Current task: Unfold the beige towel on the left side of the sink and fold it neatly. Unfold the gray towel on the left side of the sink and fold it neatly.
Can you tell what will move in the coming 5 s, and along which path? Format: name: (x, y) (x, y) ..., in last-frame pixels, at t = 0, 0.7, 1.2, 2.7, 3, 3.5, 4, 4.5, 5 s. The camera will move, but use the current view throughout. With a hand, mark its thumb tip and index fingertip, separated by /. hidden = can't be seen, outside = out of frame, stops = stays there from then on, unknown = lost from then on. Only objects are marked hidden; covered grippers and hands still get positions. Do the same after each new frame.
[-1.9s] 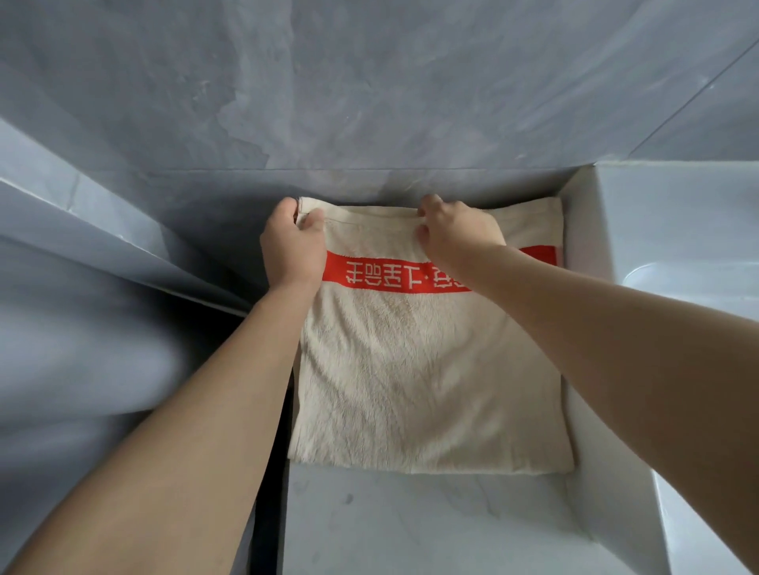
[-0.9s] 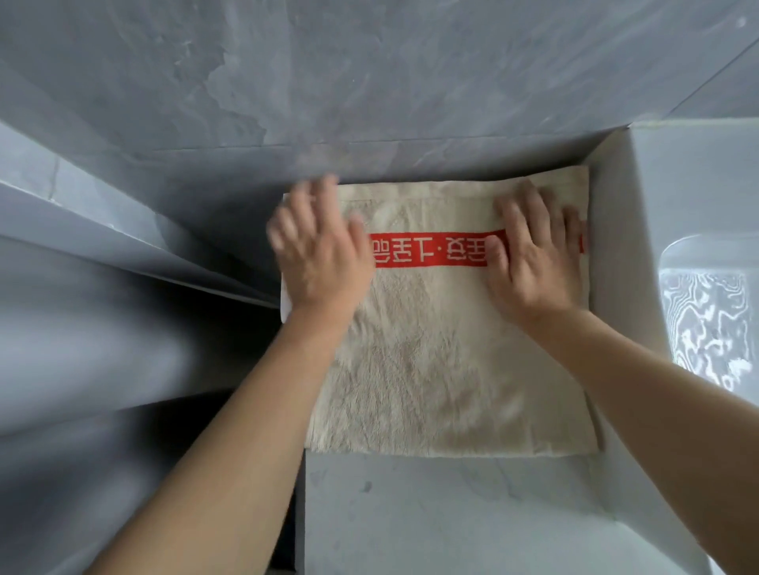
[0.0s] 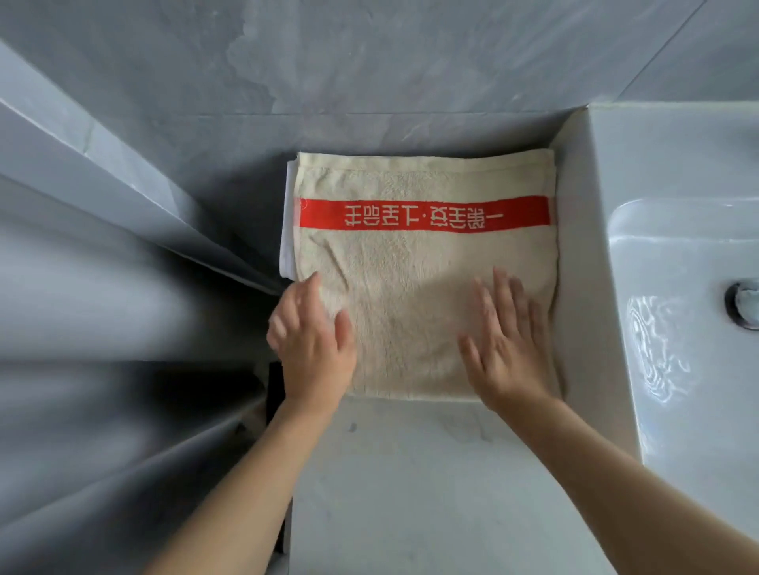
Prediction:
beige towel with red stripe: (425, 279) (427, 282) (428, 260) (428, 213) stops
left hand: (340, 316)/(316, 284) (337, 398)/(363, 345) (303, 306)/(295, 322) (300, 209)/(291, 223) (399, 206)/(403, 170) (387, 211)/(368, 162) (428, 263)/(408, 219) (729, 363)/(693, 310) outside
right hand: (465, 331)/(485, 281) (506, 432)/(497, 385) (546, 303)/(528, 287) (473, 206)/(479, 177) (463, 199)/(487, 162) (469, 205)/(489, 166) (533, 271)/(546, 216) outside outside

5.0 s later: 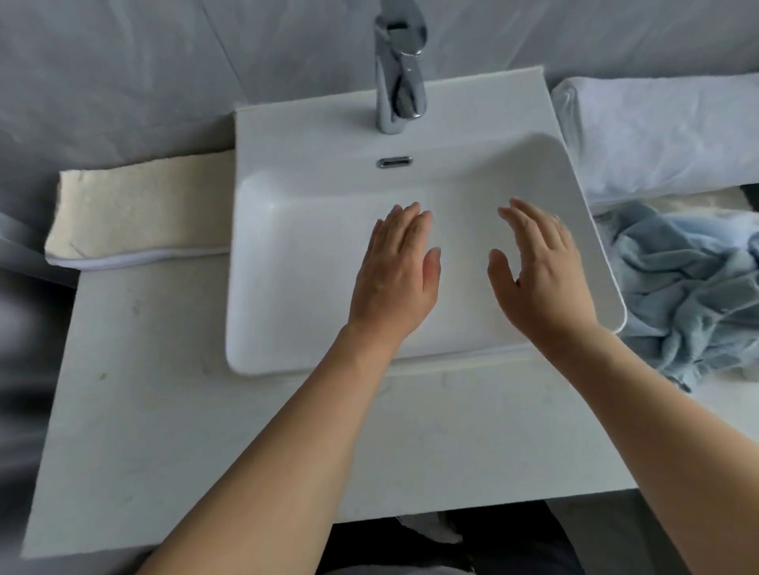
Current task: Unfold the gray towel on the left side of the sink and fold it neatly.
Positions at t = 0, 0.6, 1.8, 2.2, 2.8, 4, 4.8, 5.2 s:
gray towel: (694, 302) (736, 281) (654, 323) (230, 403) outside (94, 396) (41, 338) (129, 299)
left hand: (432, 249)/(422, 222) (701, 314)/(676, 282) (535, 260)/(571, 264) (180, 298)/(189, 311) outside (47, 335)/(32, 331) outside (68, 172)/(64, 174)
right hand: (499, 247)/(507, 208) outside/(725, 246) (656, 229)/(680, 214) (366, 253)/(357, 235) (15, 264)/outside (141, 301)/(142, 347) (154, 213)/(144, 226) (213, 155)/(227, 158)

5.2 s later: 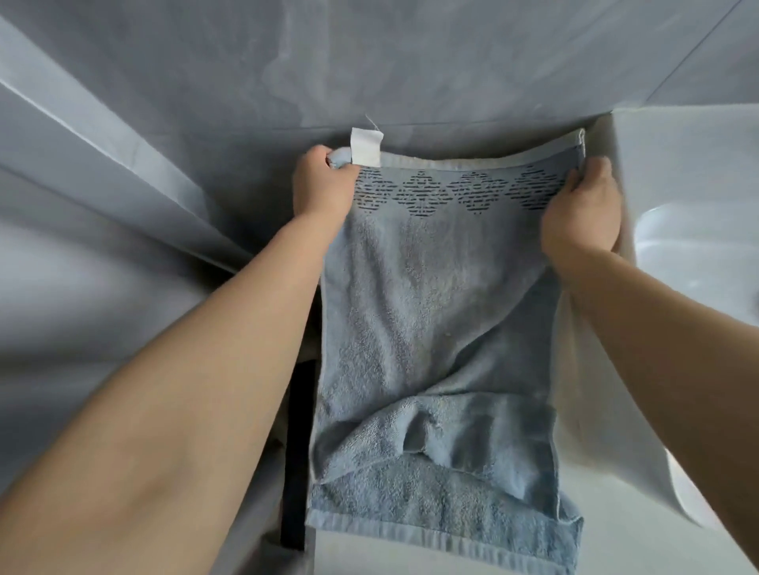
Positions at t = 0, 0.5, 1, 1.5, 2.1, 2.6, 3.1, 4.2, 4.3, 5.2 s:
gray towel: (439, 350) (438, 344) (439, 345) (437, 341) (450, 406) (455, 445) (451, 399) stops
left hand: (350, 167)/(346, 170) (342, 170)/(332, 160) (339, 384)/(322, 378) (385, 545)/(388, 500) outside/(403, 574) outside (426, 407)/(404, 361) (568, 251)/(565, 244) (550, 269)/(561, 248) (390, 426)/(371, 375)
right hand: (585, 173)/(582, 175) (546, 176)/(571, 153) (519, 393)/(526, 393) (505, 534)/(513, 491) outside outside (497, 403)/(516, 352) stops

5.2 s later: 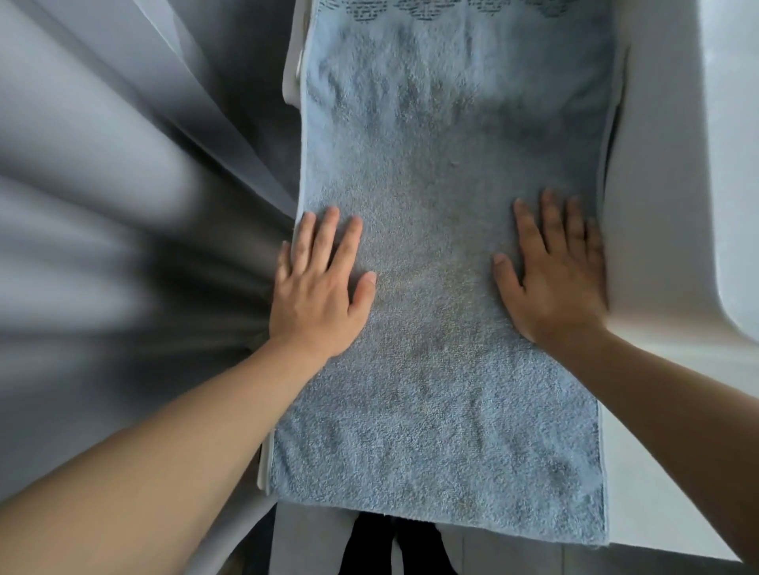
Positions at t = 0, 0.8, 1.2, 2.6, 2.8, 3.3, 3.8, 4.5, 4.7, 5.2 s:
gray towel: (441, 267) (441, 267) (441, 267) (463, 298) (456, 263) (446, 145) (458, 103) (456, 102) (458, 126) (458, 126)
left hand: (369, 271)/(352, 217) (378, 275)/(353, 217) (383, 405)/(369, 339) (196, 493)/(218, 451) (239, 413)/(248, 330) outside/(254, 4) outside outside (428, 14)/outside (418, 14)/outside
right hand: (501, 252)/(526, 200) (486, 373)/(503, 314) (490, 371)/(505, 313) (672, 514)/(665, 523) (702, 388)/(715, 404) (655, 23)/(656, 8) outside outside (491, 3)/outside (540, 12)/outside

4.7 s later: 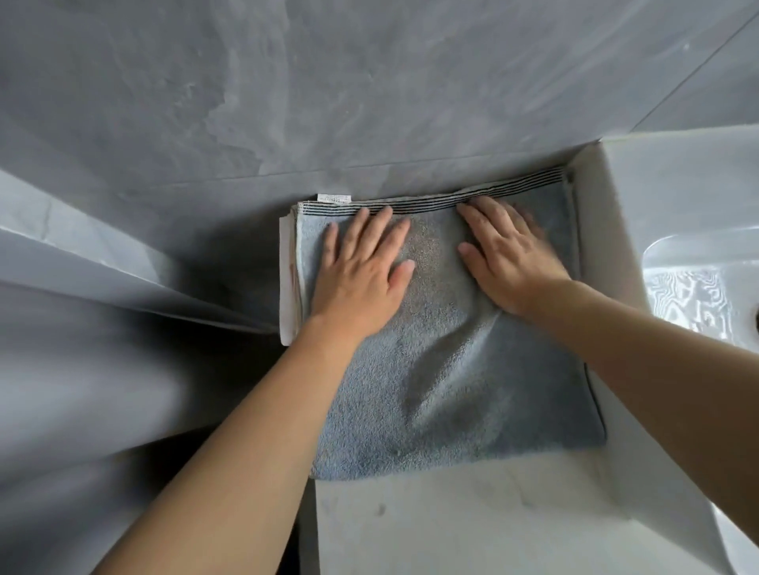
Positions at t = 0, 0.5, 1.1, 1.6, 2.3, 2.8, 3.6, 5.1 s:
left hand: (409, 262)/(401, 219) (398, 257)/(382, 209) (451, 250)/(438, 198) (484, 273)/(434, 203) (471, 270)/(430, 205) (495, 312)/(496, 268) (410, 411)/(396, 357) (334, 441)/(344, 421)
right hand: (461, 245)/(463, 208) (506, 255)/(514, 217) (504, 349)/(533, 295) (517, 377)/(530, 325) (523, 361)/(543, 307) (524, 361)/(544, 306) (507, 369)/(526, 316) (523, 456)/(491, 394)

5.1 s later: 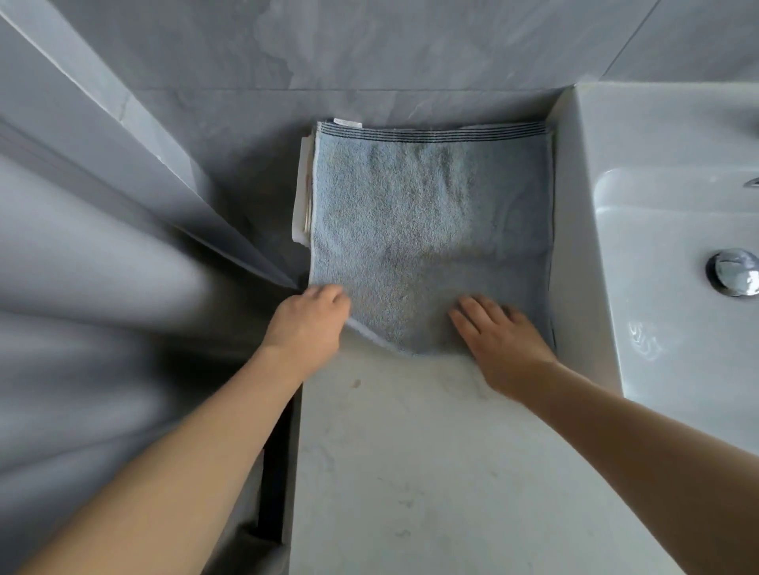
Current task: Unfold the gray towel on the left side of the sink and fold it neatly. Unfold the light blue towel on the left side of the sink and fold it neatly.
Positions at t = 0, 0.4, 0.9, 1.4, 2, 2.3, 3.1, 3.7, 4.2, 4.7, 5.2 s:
gray towel: (433, 237) (430, 206) (431, 182) (430, 184) (430, 184) (430, 184) (430, 184) (430, 184) (430, 184) hidden hidden
left hand: (325, 322)/(336, 309) (314, 183)/(317, 194) (314, 132)/(312, 148) (414, 183)/(417, 147) (382, 183)/(373, 140) (402, 222)/(387, 182) (757, 366)/(721, 308) outside outside outside outside
right hand: (483, 360)/(464, 309) (538, 195)/(535, 175) (539, 114)/(538, 109) (444, 178)/(453, 151) (467, 178)/(487, 141) (480, 234)/(488, 188) outside outside outside outside outside

